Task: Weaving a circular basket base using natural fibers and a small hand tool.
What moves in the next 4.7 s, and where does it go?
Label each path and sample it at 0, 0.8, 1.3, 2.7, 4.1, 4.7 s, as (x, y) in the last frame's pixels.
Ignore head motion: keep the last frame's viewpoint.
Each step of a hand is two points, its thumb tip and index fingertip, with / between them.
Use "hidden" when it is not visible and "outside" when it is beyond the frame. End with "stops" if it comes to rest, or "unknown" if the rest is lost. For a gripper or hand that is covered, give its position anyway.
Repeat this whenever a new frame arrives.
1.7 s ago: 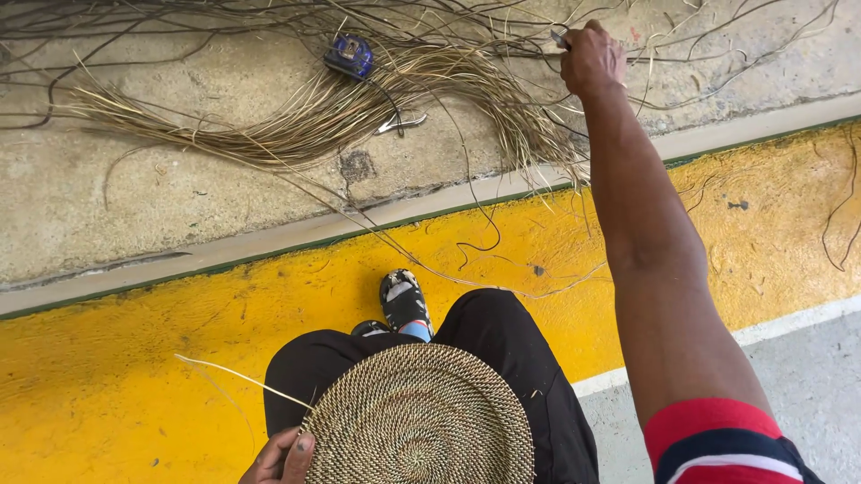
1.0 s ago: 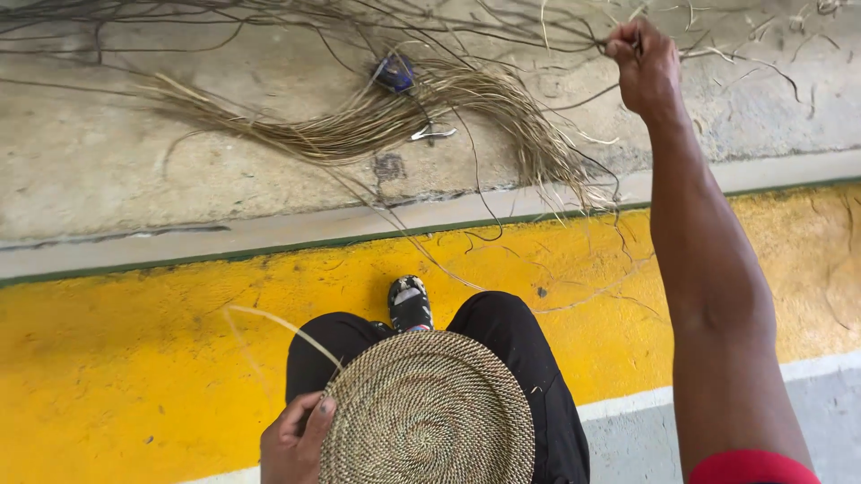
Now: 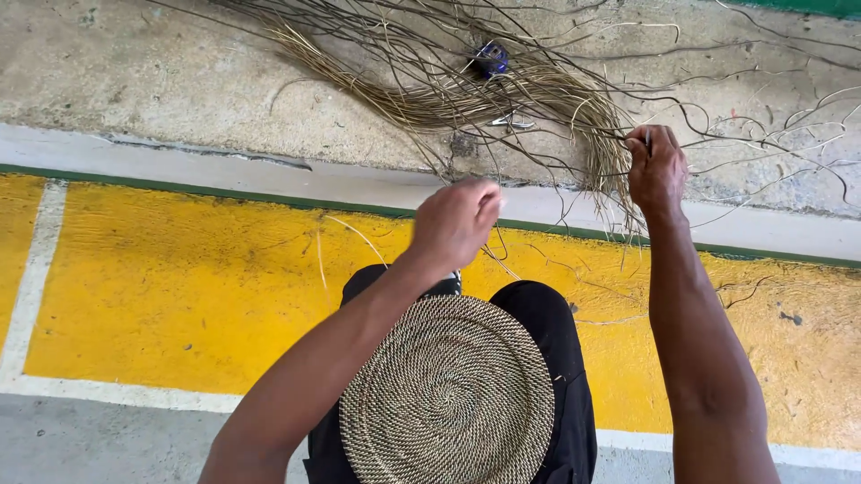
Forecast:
small wooden-handled knife: (648, 140) (637, 163) (637, 166) (628, 160) (669, 199) (703, 190)
long dark fiber strand: hidden hidden hidden (606, 143) (649, 144) (618, 144)
bundle of dark fiber strands: (404, 47) (402, 69) (392, 70) (426, 67) (427, 51) (387, 57)
left hand: (492, 198)/(488, 205) (471, 115)/(472, 103) (466, 132)/(455, 133) (593, 153)/(603, 134) (591, 144)/(579, 138) (533, 141)/(538, 139)
right hand: (631, 137)/(633, 141) (622, 152)/(626, 155) (622, 155)/(626, 159) (628, 145)/(629, 140) (689, 161)/(680, 151) (727, 149)/(701, 153)

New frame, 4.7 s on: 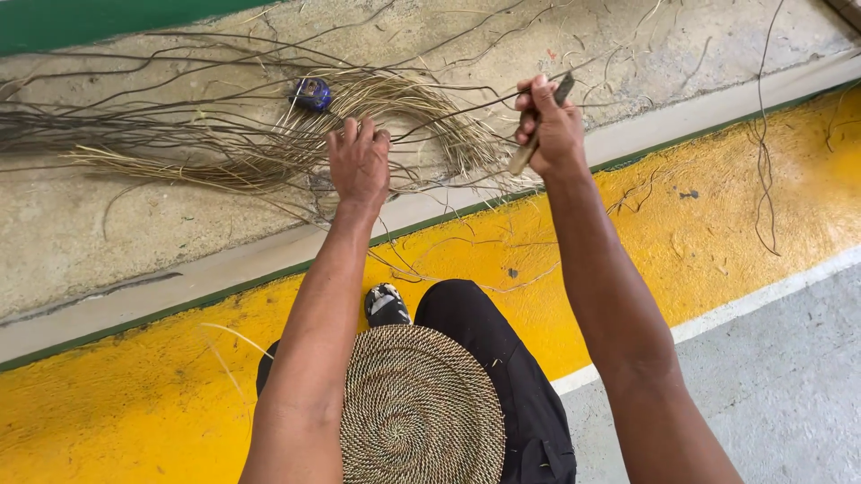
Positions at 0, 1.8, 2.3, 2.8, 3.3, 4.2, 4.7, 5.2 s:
small wooden-handled knife: (541, 124) hidden (561, 132) (435, 153) (468, 210) hidden hidden hidden
long dark fiber strand: (451, 114) hidden (494, 112) (495, 138) (408, 187) (437, 112) (451, 76) outside
bundle of dark fiber strands: (188, 128) (184, 119) (210, 95) (245, 87) (214, 91) (143, 98) (74, 124) (74, 124)
left hand: (382, 141)/(386, 137) (333, 141)/(318, 113) (327, 126)/(315, 108) (330, 119)/(318, 100) (325, 126)/(311, 106) (325, 105)/(309, 77) (328, 100)/(332, 92) (336, 45)/(326, 39)

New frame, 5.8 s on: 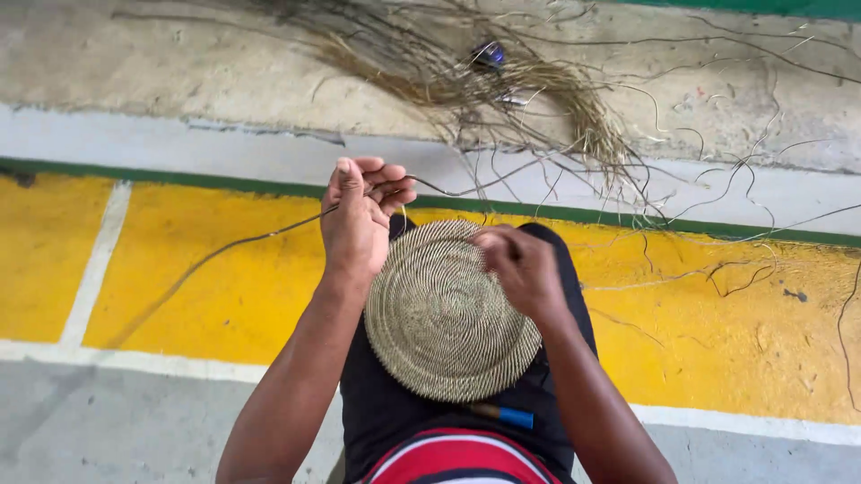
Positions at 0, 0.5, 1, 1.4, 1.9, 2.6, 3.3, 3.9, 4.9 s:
small wooden-handled knife: hidden (554, 271) (542, 323) (521, 313) (494, 336) (516, 324) (519, 312) (528, 311) (494, 333)
long dark fiber strand: (316, 216) (311, 323) (319, 412) (360, 474) (313, 414) (462, 327) (451, 323) (459, 330) (442, 350)
left hand: (346, 167)/(376, 169) (191, 303)/(221, 310) (129, 400)/(187, 396) (167, 463)/outside (445, 384)/(428, 347) (458, 338)/(466, 353) (443, 338)/(440, 335) (440, 349)/(445, 364) (439, 364)/(450, 388)
right hand: (491, 224)/(488, 219) (565, 229)/(552, 235) (537, 283)/(523, 294) (502, 283)/(490, 291) (478, 304)/(478, 315) (488, 299)/(479, 281) (489, 286)/(478, 272) (499, 285)/(490, 266) (466, 316)/(451, 314)

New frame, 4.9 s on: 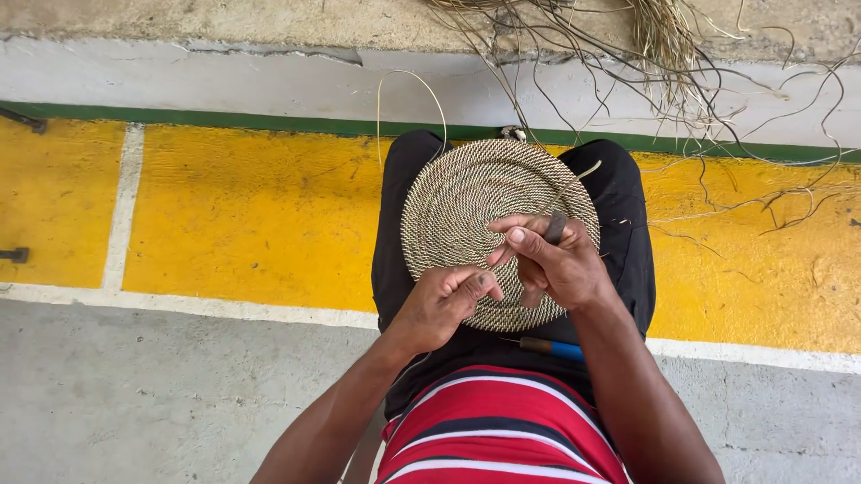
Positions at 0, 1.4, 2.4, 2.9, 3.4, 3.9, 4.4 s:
small wooden-handled knife: (546, 249) (577, 232) (533, 215) (553, 216) (545, 227) (563, 229) (587, 233)
long dark fiber strand: (490, 266) (513, 248) (501, 224) (512, 230) (514, 239) (526, 244) (542, 249)
left hand: (489, 278)/(498, 306) (504, 259)/(513, 279) (497, 232)/(504, 225) (502, 245)/(507, 235) (508, 255)/(514, 247) (513, 263)/(518, 251) (527, 269)/(530, 258)
right hand: (516, 230)/(498, 230) (538, 212)/(526, 202) (521, 220)/(515, 197) (537, 222)/(536, 199) (531, 239)/(529, 224) (548, 242)/(549, 219) (569, 249)/(574, 226)

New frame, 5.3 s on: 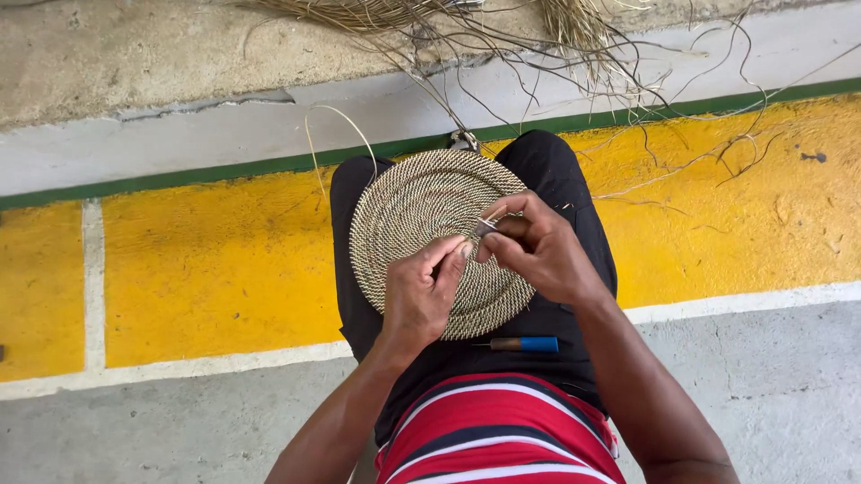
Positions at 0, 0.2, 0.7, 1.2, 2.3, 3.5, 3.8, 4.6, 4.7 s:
round woven basket base: (444, 243) (444, 243) (444, 243) (444, 243) (444, 243) (444, 243) (444, 243) (489, 146) (470, 137)
small wooden-handled knife: (506, 227) (513, 222) (511, 226) (503, 227) (510, 11) (521, 25) stops
long dark fiber strand: (474, 238) (475, 238) (472, 245) (459, 247) (277, 291) (253, 323) (309, 211) (140, 245) (139, 253)
left hand: (465, 253)/(471, 241) (465, 257)/(472, 244) (462, 265)/(467, 251) (449, 266)/(454, 254) (368, 256)/(372, 235) (304, 236)/(305, 228) (306, 220)/(316, 217) (270, 126)/(269, 86) (310, 97)/(316, 73)
right hand: (495, 236)/(492, 208) (497, 234)/(499, 217) (495, 239)/(497, 221) (496, 228)/(496, 208) (505, 9)/(507, 13) (410, 188)/(406, 175) (351, 232)/(362, 209) (583, 102)/(569, 88) (560, 115)/(551, 98)

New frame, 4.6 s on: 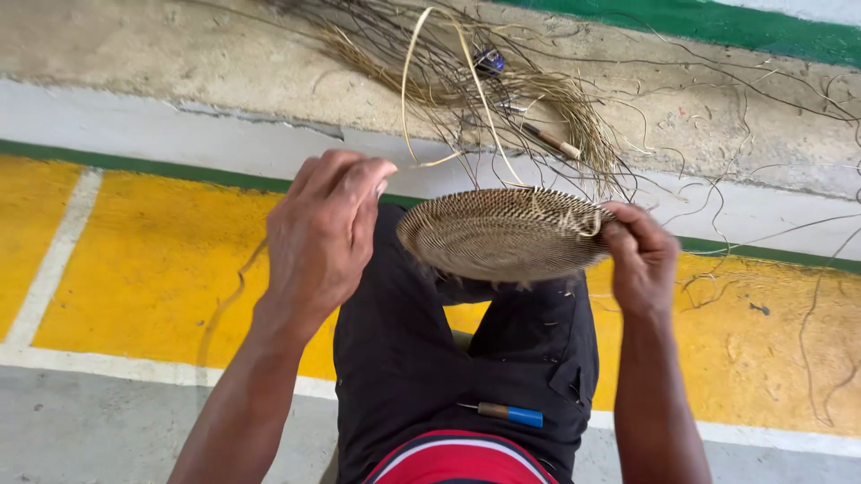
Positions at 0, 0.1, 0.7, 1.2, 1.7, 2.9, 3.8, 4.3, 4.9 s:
round woven basket base: (504, 235) (488, 224) (477, 271) (479, 276) (479, 277) (472, 271) (464, 279) (465, 282) (469, 293)
long dark fiber strand: (249, 262) (239, 268) (290, 206) (299, 214) (300, 213) (270, 246) (282, 249) (283, 245) (293, 243)
pale weaving strand: (433, 11) (433, 11) (433, 11) (433, 11) (433, 11) hidden (613, 278) (606, 335) (577, 409)
left hand: (387, 191)/(398, 163) (420, 176)/(431, 160) (511, 221)/(518, 214) (512, 240)/(516, 232) (511, 250)/(511, 240) (494, 241)/(516, 226) (488, 243)/(517, 226) (489, 245)/(516, 228) (488, 279)/(525, 257)
right hand: (605, 226)/(596, 212) (582, 230)/(577, 216) (569, 267)/(560, 257) (564, 277)/(555, 267) (520, 221)/(503, 223) unknown

